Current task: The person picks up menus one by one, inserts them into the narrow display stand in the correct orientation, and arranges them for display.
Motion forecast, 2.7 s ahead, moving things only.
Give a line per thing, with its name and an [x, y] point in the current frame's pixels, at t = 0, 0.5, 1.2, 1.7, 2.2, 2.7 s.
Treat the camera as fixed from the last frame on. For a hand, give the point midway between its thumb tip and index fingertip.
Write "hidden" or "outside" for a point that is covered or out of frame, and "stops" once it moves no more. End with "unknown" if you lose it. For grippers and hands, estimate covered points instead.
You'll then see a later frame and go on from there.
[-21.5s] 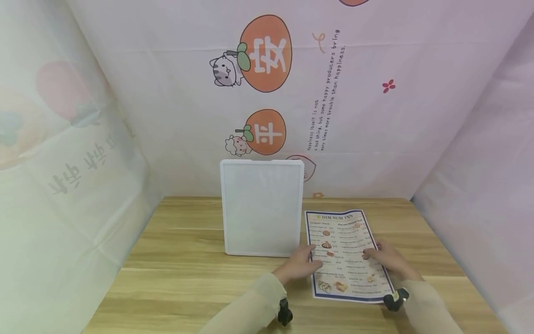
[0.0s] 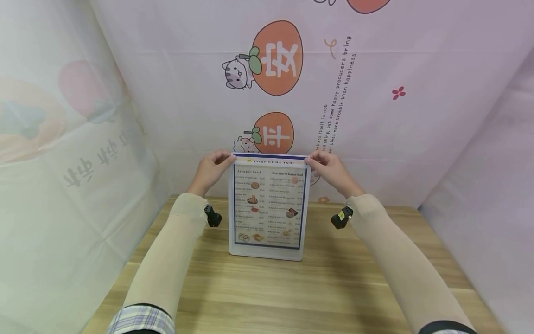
left hand: [239, 158] [240, 159] [243, 148] [244, 149] [243, 151] [244, 155]
right hand: [312, 161] [312, 163] [308, 153] [307, 151] [306, 154] [305, 157]

